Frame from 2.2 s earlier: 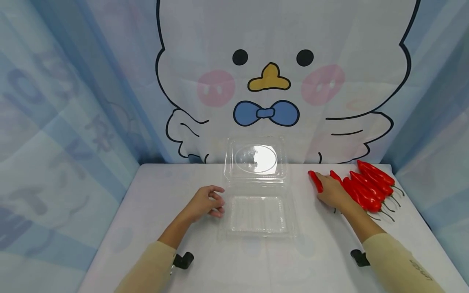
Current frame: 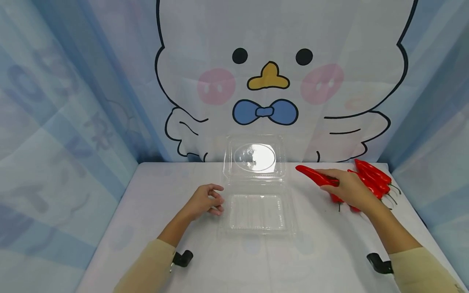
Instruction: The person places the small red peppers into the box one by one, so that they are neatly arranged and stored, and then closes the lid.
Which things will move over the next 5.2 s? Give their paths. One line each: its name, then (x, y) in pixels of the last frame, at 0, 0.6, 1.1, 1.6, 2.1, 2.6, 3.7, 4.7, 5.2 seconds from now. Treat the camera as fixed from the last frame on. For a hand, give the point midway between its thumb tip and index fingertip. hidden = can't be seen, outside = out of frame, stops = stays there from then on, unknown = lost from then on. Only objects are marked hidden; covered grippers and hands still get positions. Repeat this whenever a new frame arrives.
red chili pepper: (317, 177) (301, 176) (289, 178) (276, 184) (266, 186) (260, 189) (252, 196) stops
right hand: (319, 180) (306, 180) (294, 181) (281, 185) (272, 187) (266, 190) (258, 197) stops

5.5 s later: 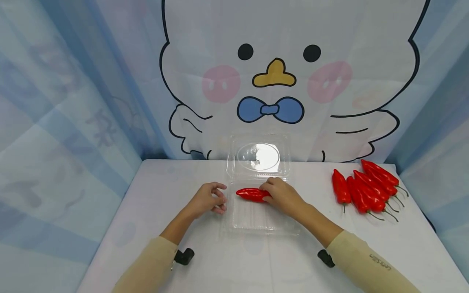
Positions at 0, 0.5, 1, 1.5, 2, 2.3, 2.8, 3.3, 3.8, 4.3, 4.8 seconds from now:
right hand: (263, 195) (263, 194) (268, 192) (283, 185) (301, 183) (316, 182) (330, 183) (333, 184) (333, 183) (332, 186) (332, 189)

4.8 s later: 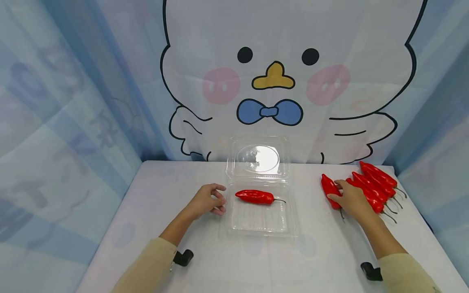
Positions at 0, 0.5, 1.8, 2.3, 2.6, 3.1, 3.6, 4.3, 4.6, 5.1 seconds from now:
red chili pepper: (331, 190) (331, 190) (331, 190) (329, 191) (328, 193) (329, 190) (320, 184) (298, 182) (288, 183) (276, 185)
right hand: (331, 190) (331, 191) (331, 193) (329, 193) (328, 194) (329, 191) (322, 186) (303, 185) (293, 186) (280, 187)

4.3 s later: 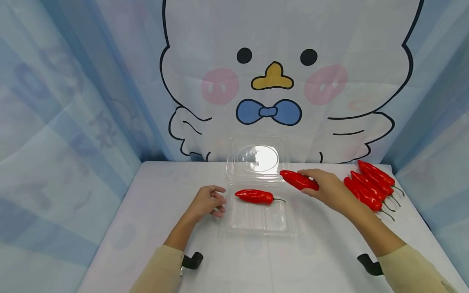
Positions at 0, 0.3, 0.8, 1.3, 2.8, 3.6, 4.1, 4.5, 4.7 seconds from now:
red chili pepper: (299, 181) (289, 182) (276, 184) (264, 191) (254, 203) stops
right hand: (302, 185) (292, 185) (280, 186) (269, 193) (260, 205) stops

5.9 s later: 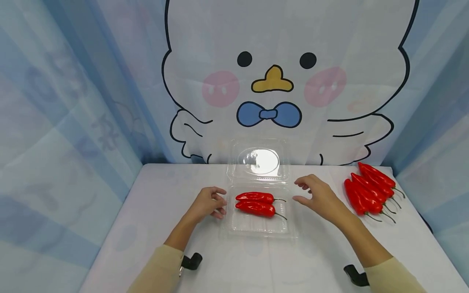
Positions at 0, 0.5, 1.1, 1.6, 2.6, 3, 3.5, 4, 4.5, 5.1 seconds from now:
red chili pepper: (354, 197) (354, 197) (354, 197) (354, 197) (351, 197) (347, 196) (347, 196) (344, 196) (341, 196) (340, 197)
right hand: (296, 191) (325, 186) (357, 189) (361, 195) (353, 200) (348, 200) (347, 200) (344, 201) (340, 201) (339, 201)

